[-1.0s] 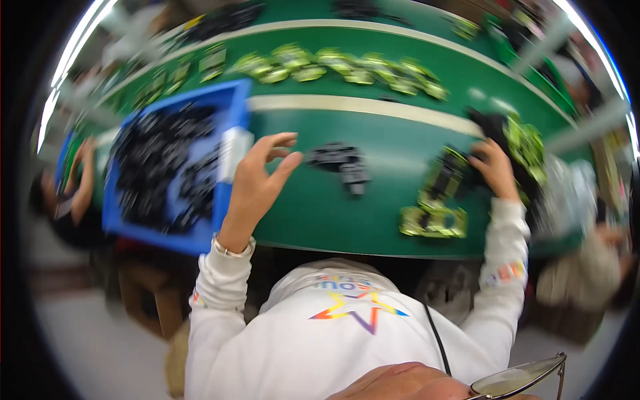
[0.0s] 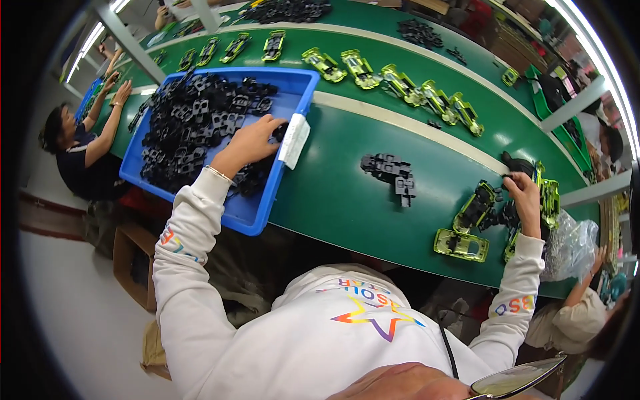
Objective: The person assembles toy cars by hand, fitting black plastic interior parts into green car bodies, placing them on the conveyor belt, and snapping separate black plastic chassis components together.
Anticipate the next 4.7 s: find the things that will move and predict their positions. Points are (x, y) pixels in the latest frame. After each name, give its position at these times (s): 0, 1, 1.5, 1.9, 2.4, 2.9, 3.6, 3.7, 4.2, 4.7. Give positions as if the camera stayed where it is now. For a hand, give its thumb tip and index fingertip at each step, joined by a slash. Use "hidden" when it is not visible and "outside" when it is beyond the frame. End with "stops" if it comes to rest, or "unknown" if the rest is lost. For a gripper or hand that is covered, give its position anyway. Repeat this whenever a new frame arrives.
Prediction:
black plastic chassis piece: (280, 131) (369, 151) (388, 154) (393, 155) (398, 158) (387, 166) (372, 183) stops
black plastic chassis piece: hidden hidden hidden hidden hidden hidden hidden hidden (264, 104) (244, 110)
small black plastic clip part: (507, 177) (389, 146) (397, 147) (405, 150) hidden hidden hidden hidden hidden hidden
small black plastic clip part: hidden hidden hidden hidden hidden hidden hidden hidden (509, 163) (436, 154)
left hand: (278, 142)/(283, 123) (359, 158)/(356, 139) (372, 143)/(376, 136) (371, 140)/(377, 134) (383, 136)/(390, 135) (378, 148)/(384, 143) (318, 141)/(318, 127) (266, 120)/(265, 109) (271, 114)/(265, 94) (225, 100)/(230, 95)
right hand: (506, 180)/(507, 178) (394, 154)/(393, 138) (403, 154)/(399, 146) (403, 157)/(403, 142) (406, 162)/(407, 148) (396, 169)/(401, 158) (503, 197)/(507, 185) (500, 200)/(503, 185) (510, 177)/(513, 166) (444, 155)/(438, 137)

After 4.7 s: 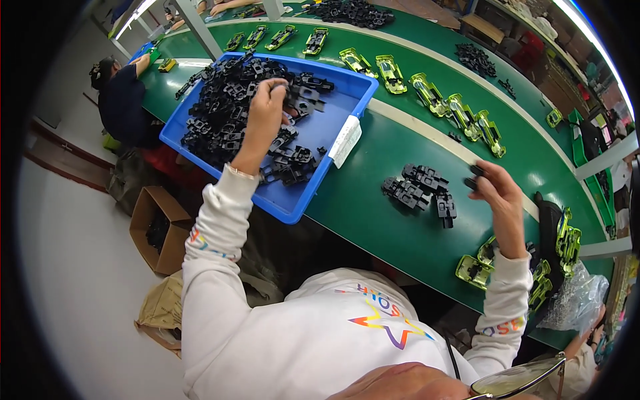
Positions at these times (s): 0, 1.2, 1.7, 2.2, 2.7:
black plastic chassis piece: (299, 100) (415, 161) (420, 157) (427, 179) (472, 229)
small black plastic clip part: (473, 177) (433, 158) hidden hidden hidden
left hand: (282, 87)/(287, 83) (410, 134)/(415, 138) (420, 134)/(419, 139) (431, 157)/(422, 148) (356, 45)/(329, 37)
right hand: (480, 180)/(477, 162) (435, 165)/(432, 157) (434, 168)/(436, 158) (446, 177)/(442, 172) (484, 208)/(484, 205)

